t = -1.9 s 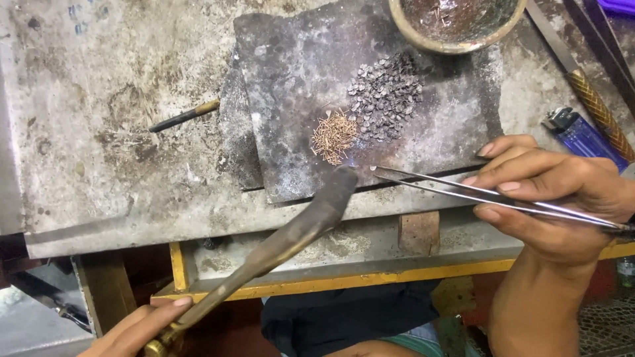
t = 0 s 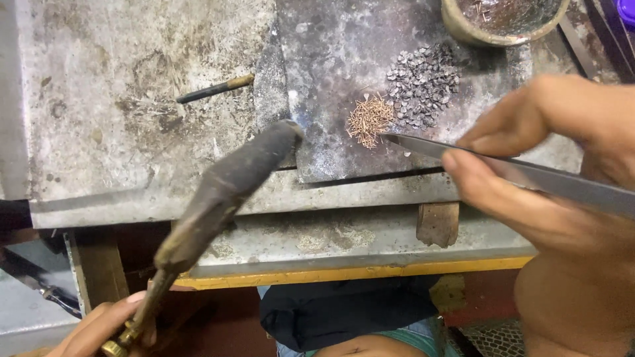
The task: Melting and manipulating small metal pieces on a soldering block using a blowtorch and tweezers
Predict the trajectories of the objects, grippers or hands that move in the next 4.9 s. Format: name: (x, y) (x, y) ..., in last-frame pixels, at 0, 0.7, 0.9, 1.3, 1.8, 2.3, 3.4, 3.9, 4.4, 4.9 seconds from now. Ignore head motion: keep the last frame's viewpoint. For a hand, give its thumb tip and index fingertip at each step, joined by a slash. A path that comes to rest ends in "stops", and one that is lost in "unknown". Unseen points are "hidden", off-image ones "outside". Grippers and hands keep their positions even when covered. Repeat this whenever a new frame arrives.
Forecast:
brass gas blowtorch: (203, 220) (285, 238) (287, 237) (284, 239) (271, 240) (333, 235) (296, 245) (313, 247) (309, 246) (327, 240)
long steel tweezers: (516, 173) (533, 178) (536, 178) (547, 179) (554, 172) (549, 189) (547, 195) (539, 206) (527, 196) (530, 197)
left hand: (146, 352)/(150, 288) (179, 346)/(195, 277) (181, 347)/(193, 278) (175, 336)/(194, 283) (176, 336)/(190, 283) (221, 304)/(242, 259) (189, 334)/(210, 281) (207, 343)/(220, 275) (196, 345)/(213, 277) (204, 312)/(234, 270)
right hand: (453, 158)/(483, 136) (510, 177)/(551, 181) (514, 181)/(553, 181) (543, 184)/(577, 184) (542, 170)/(583, 175) (532, 185)/(565, 184) (534, 201)/(575, 197) (508, 207)/(547, 203) (503, 200)/(537, 200) (516, 203)/(549, 197)

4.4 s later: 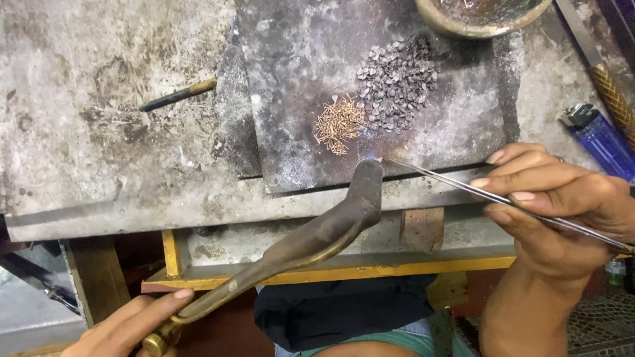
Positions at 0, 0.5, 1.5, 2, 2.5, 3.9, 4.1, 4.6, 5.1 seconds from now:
brass gas blowtorch: (293, 250) (302, 248) (314, 254) (314, 252) (315, 253) (302, 265) (312, 255) (305, 246) (305, 249)
long steel tweezers: (511, 203) (512, 204) (492, 199) (487, 197) stops
left hand: (176, 352)/(192, 285) (173, 326)/(202, 284) (172, 333)/(203, 282) (175, 333)/(204, 282) (176, 330)/(205, 281) (153, 341)/(190, 295) (162, 333)/(201, 287) (172, 325)/(204, 279) (164, 325)/(203, 280)
right hand: (487, 205)/(520, 208) (499, 210)/(532, 206) (495, 210)/(521, 207) (500, 209)/(522, 210) stops

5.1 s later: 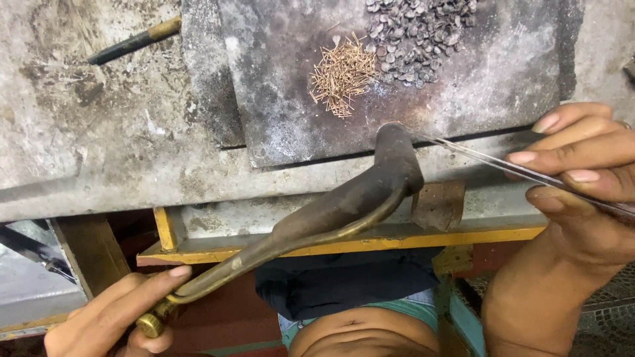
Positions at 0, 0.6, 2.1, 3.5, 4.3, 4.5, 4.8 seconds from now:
brass gas blowtorch: (303, 226) (298, 230) (308, 234) (308, 235) (293, 240) (277, 237) (239, 240)
long steel tweezers: (524, 174) (525, 172) (514, 171) (512, 171) (515, 171) (515, 175) (513, 182)
left hand: (146, 313)/(186, 264) (138, 321)/(181, 270) (143, 316)/(186, 268) (148, 317)/(188, 268) (140, 324)/(174, 270) outside/(155, 272) (126, 347)/(135, 287)
right hand: (539, 186)/(573, 183) (544, 186)/(575, 182) (537, 186)/(558, 190) (546, 192)/(559, 187) (544, 190)/(564, 187) (534, 192)/(559, 190) (517, 197)/(547, 192)

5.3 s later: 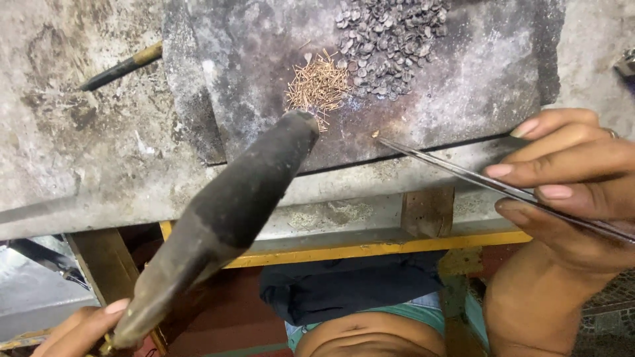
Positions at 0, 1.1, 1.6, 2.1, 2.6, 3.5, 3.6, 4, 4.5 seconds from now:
brass gas blowtorch: (206, 230) (210, 212) (232, 212) (245, 226) (294, 236) (278, 231) (259, 226) (202, 215) (226, 215)
long steel tweezers: (511, 191) (515, 156) (504, 159) (517, 159) (530, 161) (527, 156) (525, 154) (481, 186) (548, 152)
left hand: outside/(133, 295) (152, 307)/(155, 264) (152, 333)/(149, 273) (139, 342)/(147, 283) (148, 318)/(182, 275) (144, 326)/(175, 273) (142, 330)/(163, 272) (129, 335)/(132, 278) (130, 331)/(135, 277)
right hand: (504, 194)/(535, 196) (496, 160)/(553, 152) (475, 161)/(517, 155) (535, 155)/(574, 161) (546, 158)/(576, 161) (551, 161)/(580, 151) (523, 166)/(567, 149) (442, 183)/(494, 178) (575, 183)/(570, 148)

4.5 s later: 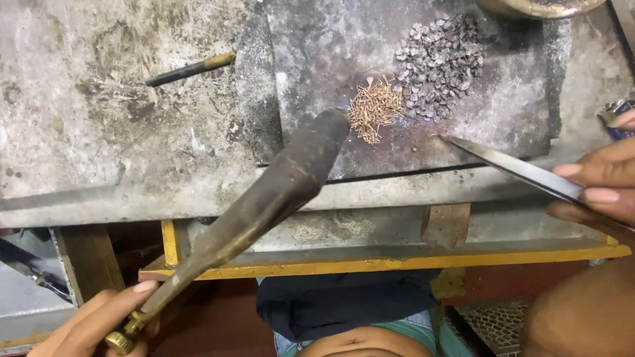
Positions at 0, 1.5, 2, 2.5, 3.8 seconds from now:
brass gas blowtorch: (243, 220) (237, 212) (283, 239) (314, 245) (320, 258)
long steel tweezers: (541, 178) (496, 77) (540, 171) (531, 189) (517, 181)
left hand: (136, 336)/(152, 276) (148, 328)/(165, 278) (154, 324)/(183, 287) (181, 331)/(212, 280) (171, 318)/(206, 277)
right hand: (563, 205)/(559, 175) (586, 70)/(575, 74) (565, 185)/(555, 181) (538, 197)/(567, 190) (549, 188)/(541, 195)

